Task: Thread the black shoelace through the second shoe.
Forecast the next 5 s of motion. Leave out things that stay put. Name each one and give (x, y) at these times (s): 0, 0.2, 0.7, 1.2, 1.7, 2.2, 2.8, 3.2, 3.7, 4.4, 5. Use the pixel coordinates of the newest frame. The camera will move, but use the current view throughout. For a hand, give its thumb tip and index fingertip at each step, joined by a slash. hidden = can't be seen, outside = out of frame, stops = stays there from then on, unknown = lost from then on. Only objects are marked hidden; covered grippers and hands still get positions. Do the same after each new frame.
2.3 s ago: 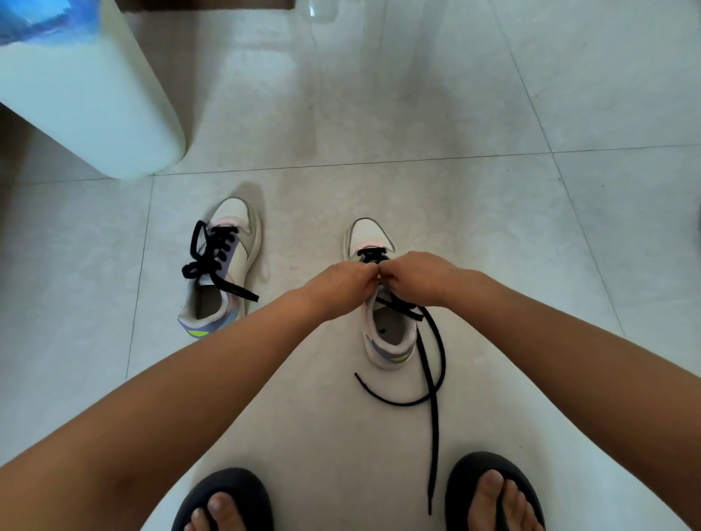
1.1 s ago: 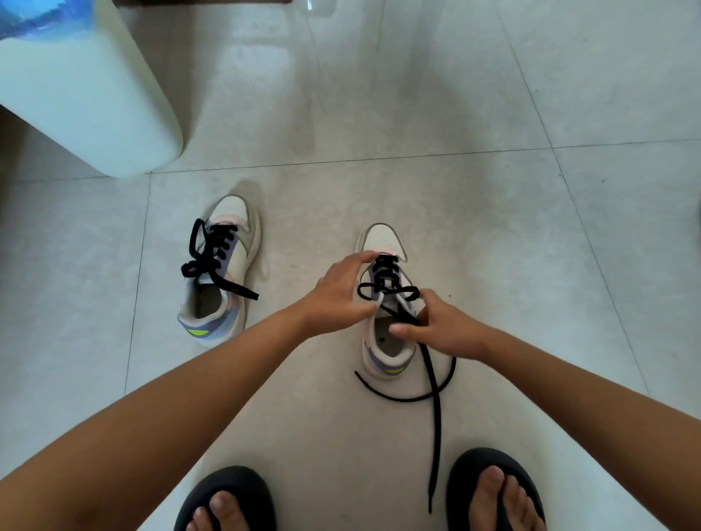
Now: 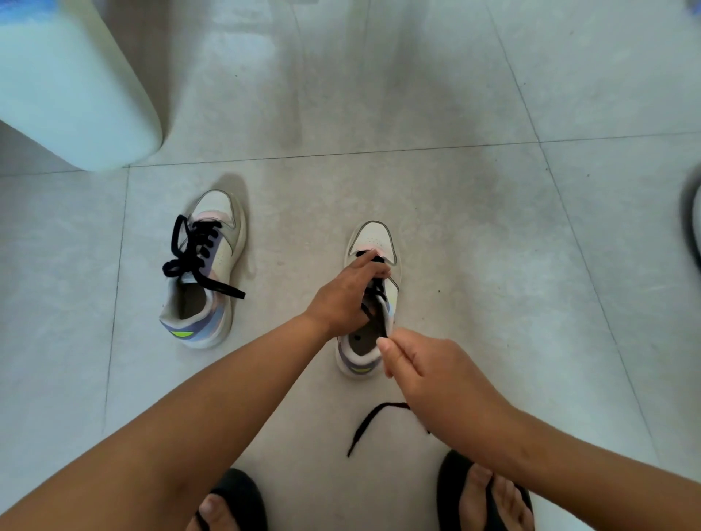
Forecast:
black shoelace: (382, 323) (379, 332) (383, 315) (388, 255) (382, 263) (385, 240) (364, 273) (373, 274) (367, 265) (377, 259) (373, 269)
left hand: (364, 302)/(385, 270) (371, 311)/(388, 268) (388, 313)/(384, 297) (368, 287)/(360, 289) (363, 284)/(360, 282) (381, 242)/(379, 243) (337, 278)/(353, 274) (374, 279)/(377, 274) (264, 154)/(274, 171) (363, 244)/(371, 256) (346, 243)/(351, 255)
right hand: (374, 336)/(389, 363) (373, 352)/(395, 372) (384, 319)/(405, 333) (410, 280)/(419, 263) (372, 281)/(377, 282) (355, 272)/(352, 290) (375, 287)/(370, 284) (377, 274)/(382, 268) (383, 280)/(395, 277) (391, 264)/(387, 273) (407, 248)/(421, 267)

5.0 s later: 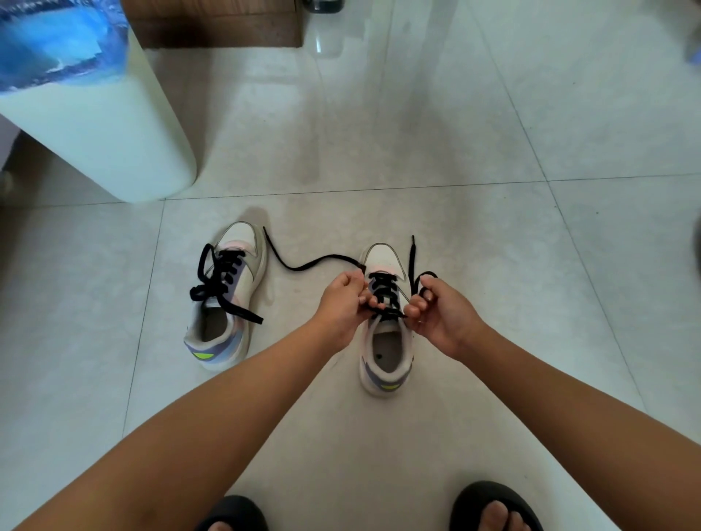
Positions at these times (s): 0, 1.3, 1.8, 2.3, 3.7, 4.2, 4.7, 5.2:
black shoelace: (386, 298) (380, 304) (382, 299) (375, 302) (368, 299) (369, 299) (373, 296) (373, 303)
left hand: (361, 272)/(365, 285) (352, 292)/(376, 282) (375, 299)/(396, 294) (358, 291)/(358, 289) (293, 267)/(300, 261) (310, 244)/(301, 244) (387, 256)/(380, 266) (343, 290)/(353, 286)
right hand: (419, 279)/(432, 297) (388, 328)/(388, 314) (389, 302)/(391, 292) (390, 308)/(397, 320) (390, 317)/(404, 336) (403, 308)/(401, 318) (378, 272)/(371, 293) (384, 301)/(384, 287)

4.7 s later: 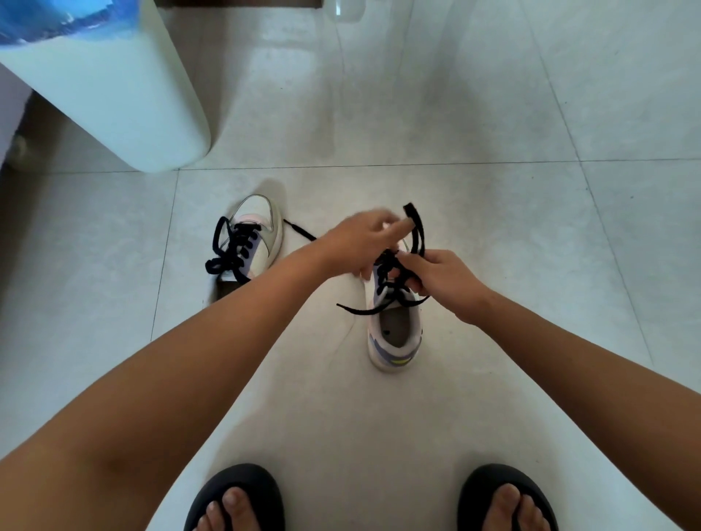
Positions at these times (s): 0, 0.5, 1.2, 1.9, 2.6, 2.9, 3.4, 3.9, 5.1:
white sneaker: (392, 298) (392, 298) (392, 298) (392, 298) (392, 298) (392, 298) (398, 285) (393, 284) (387, 293)
black shoelace: (393, 276) (393, 283) (403, 284) (397, 280) (393, 278) (394, 278) (401, 279) (390, 271) (388, 290)
left hand: (411, 235)/(402, 245) (363, 269)/(373, 265) (400, 274)/(399, 273) (339, 245)/(346, 234) (312, 246)/(318, 248) (303, 252)/(308, 253) (401, 301)/(398, 263) (397, 296)/(376, 270) (378, 279)/(374, 297)
right hand: (399, 252)/(392, 273) (404, 282)/(406, 267) (415, 269)/(419, 263) (436, 297)/(438, 298) (447, 295)/(449, 306) (452, 303)/(451, 315) (425, 279)/(421, 276) (409, 286)/(411, 271) (384, 327)/(385, 325)

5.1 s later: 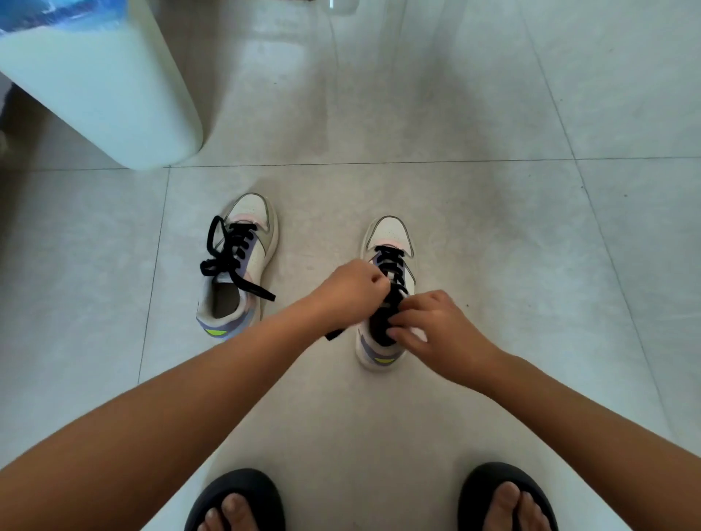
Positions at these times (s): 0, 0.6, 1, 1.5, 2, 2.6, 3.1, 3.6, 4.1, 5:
white sneaker: (387, 292) (387, 292) (387, 292) (352, 292) (188, 267) stops
white sneaker: (237, 267) (237, 267) (219, 272) (187, 279) (174, 272) (166, 264) (164, 268) (168, 272) (158, 277) (169, 283)
black shoelace: (389, 292) (389, 304) (375, 303) (362, 285) (327, 280) stops
black shoelace: (228, 255) (228, 255) (232, 250) (221, 267) (223, 264) (218, 267) (215, 278) (217, 280) (209, 276) (218, 283)
left hand: (377, 280)/(374, 298) (398, 334)/(391, 332) (244, 263)/(237, 226) (230, 286)/(235, 248) (227, 278)/(217, 252) (216, 290)/(223, 285) (217, 302)/(207, 253) (204, 302)/(203, 316) (216, 285)/(211, 290) (210, 314)/(201, 311)
right hand: (384, 329)/(385, 326) (393, 336)/(393, 326) (385, 330)/(377, 329) (398, 337)/(385, 343) (232, 298)/(247, 281) (234, 297)/(223, 301) (203, 327)/(218, 326) (206, 335)/(235, 339) (215, 345)/(237, 298) (218, 333)/(226, 343)

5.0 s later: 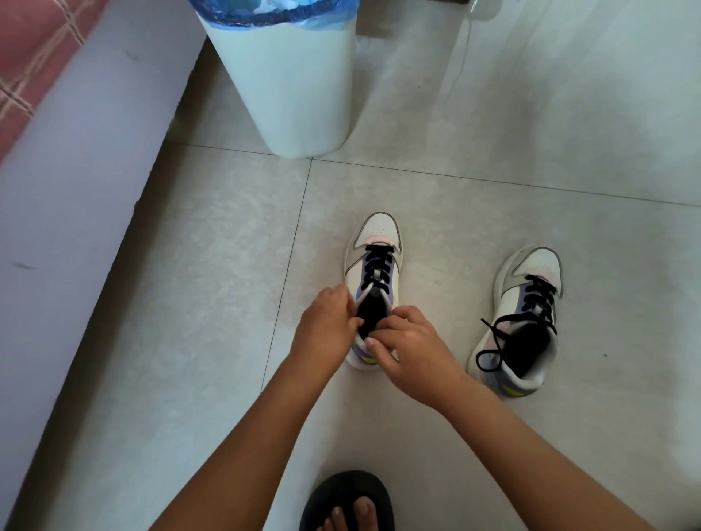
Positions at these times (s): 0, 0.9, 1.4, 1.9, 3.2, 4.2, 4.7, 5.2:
left hand: (358, 314)/(351, 310) (366, 251)/(364, 257) (370, 247)/(372, 244) (370, 254)/(364, 258) (371, 270)/(366, 282) (362, 282)/(355, 294) (370, 293)/(360, 292) (355, 308)/(360, 288)
right hand: (371, 337)/(367, 345) (392, 258)/(390, 260) (395, 251)/(394, 244) (394, 253)/(402, 258) (385, 276)/(387, 285) (393, 284)/(397, 303) (394, 299)/(407, 313) (406, 304)/(402, 275)

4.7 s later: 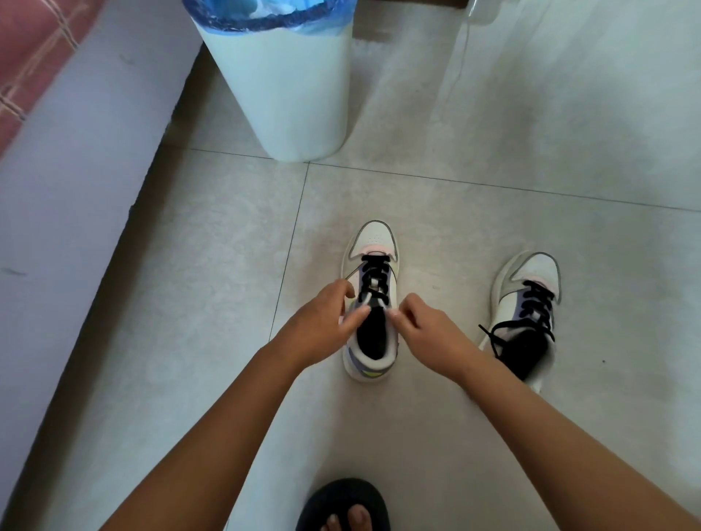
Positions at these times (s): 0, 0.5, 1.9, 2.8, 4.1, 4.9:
white sneaker: (519, 320) (519, 320) (499, 324) (506, 330) (508, 339) (503, 345)
white sneaker: (371, 301) (372, 296) (379, 282) stops
black shoelace: (525, 323) (525, 323) (474, 331) (476, 332) (476, 342) (471, 355)
left hand: (366, 299)/(356, 299) (351, 315)/(357, 294) (480, 296)/(463, 281) (476, 296)/(462, 285) (472, 312)/(464, 313) (476, 331)/(466, 333)
right hand: (391, 305)/(403, 319) (403, 310)/(399, 281) (492, 293)/(497, 309) (487, 302)/(495, 313) (485, 321)/(490, 331) (480, 333)/(480, 337)

